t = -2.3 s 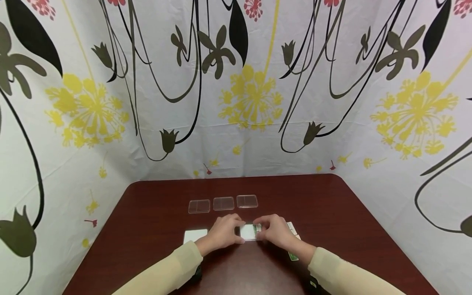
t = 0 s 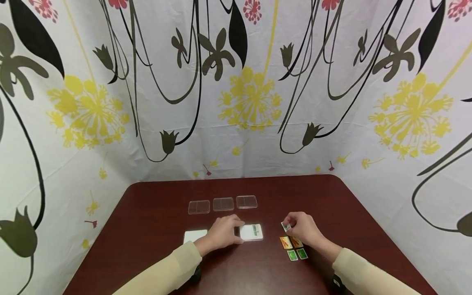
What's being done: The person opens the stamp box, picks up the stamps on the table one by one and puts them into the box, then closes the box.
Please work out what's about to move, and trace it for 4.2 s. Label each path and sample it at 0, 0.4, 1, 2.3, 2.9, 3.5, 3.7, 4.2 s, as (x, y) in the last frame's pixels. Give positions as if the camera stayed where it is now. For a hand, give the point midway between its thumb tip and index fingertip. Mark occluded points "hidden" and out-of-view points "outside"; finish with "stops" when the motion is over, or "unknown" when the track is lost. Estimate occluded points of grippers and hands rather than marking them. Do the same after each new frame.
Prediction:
white stamp with dark green picture: (286, 226) (287, 226) (277, 221) (246, 229) stops
right hand: (290, 229) (289, 226) (279, 221) (249, 230) (247, 232) (248, 232) (250, 229) (263, 222)

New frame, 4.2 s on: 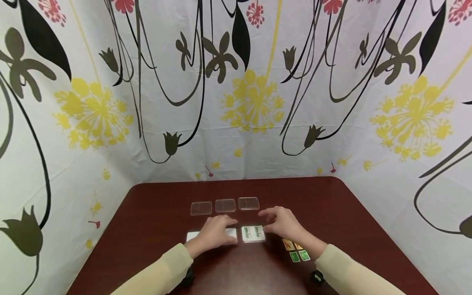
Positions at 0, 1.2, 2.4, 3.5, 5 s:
orange and yellow stamp: (288, 245) (288, 245) (285, 243) (266, 232) (231, 234)
left hand: (243, 231) (229, 235) (229, 236) (224, 235) (224, 236)
right hand: (265, 223) (288, 236) (286, 243) (271, 231) (236, 233)

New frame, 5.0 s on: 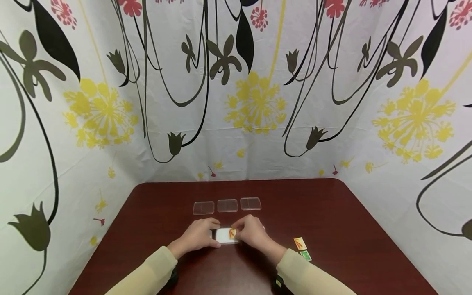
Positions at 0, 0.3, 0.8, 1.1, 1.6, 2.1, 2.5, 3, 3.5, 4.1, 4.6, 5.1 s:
right hand: (238, 233) (237, 235) (237, 236) (237, 235) (237, 232) (249, 223) (270, 221) (295, 227) (303, 240) (302, 243) (304, 245) (298, 237)

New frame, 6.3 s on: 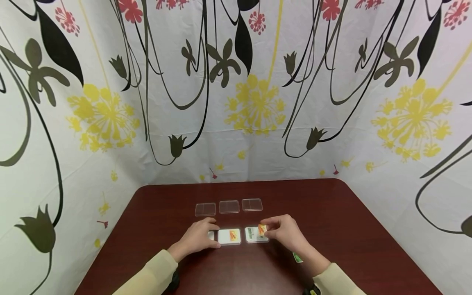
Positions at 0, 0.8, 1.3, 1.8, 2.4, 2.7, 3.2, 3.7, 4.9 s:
orange and yellow stamp: (263, 229) (236, 230) (226, 234) stops
left hand: (225, 237) (225, 238) (225, 238) (225, 238) (225, 238) (225, 238) (224, 233) (213, 237) (202, 241)
right hand: (267, 230) (241, 230) (232, 234) (231, 234) (229, 235) (229, 236) (234, 227) (266, 227) (300, 252)

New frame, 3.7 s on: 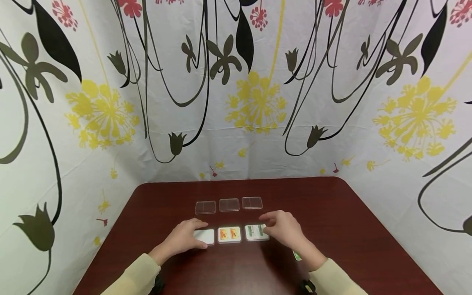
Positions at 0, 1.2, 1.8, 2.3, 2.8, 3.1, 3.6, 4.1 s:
bright green stamp: (297, 256) (297, 254) (296, 254) (292, 243) (271, 232) (253, 230) (230, 228) (214, 231)
left hand: (213, 235) (202, 240) stops
right hand: (266, 226) (300, 251) (300, 253) (296, 240) (273, 232) (256, 231) (233, 229) (217, 232)

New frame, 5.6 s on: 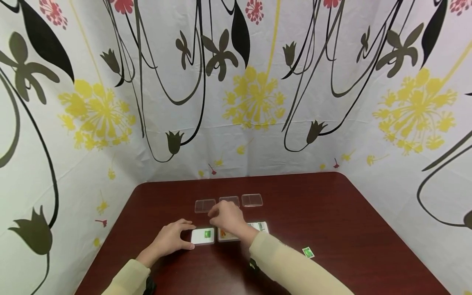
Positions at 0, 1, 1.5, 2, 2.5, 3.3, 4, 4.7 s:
bright green stamp: (308, 252) (308, 252) (308, 252) (307, 251) (305, 252) (296, 244) (262, 230) (218, 226)
right hand: (214, 219) (278, 221) (305, 245) (310, 254) (311, 255) (298, 244) (265, 231) (220, 228)

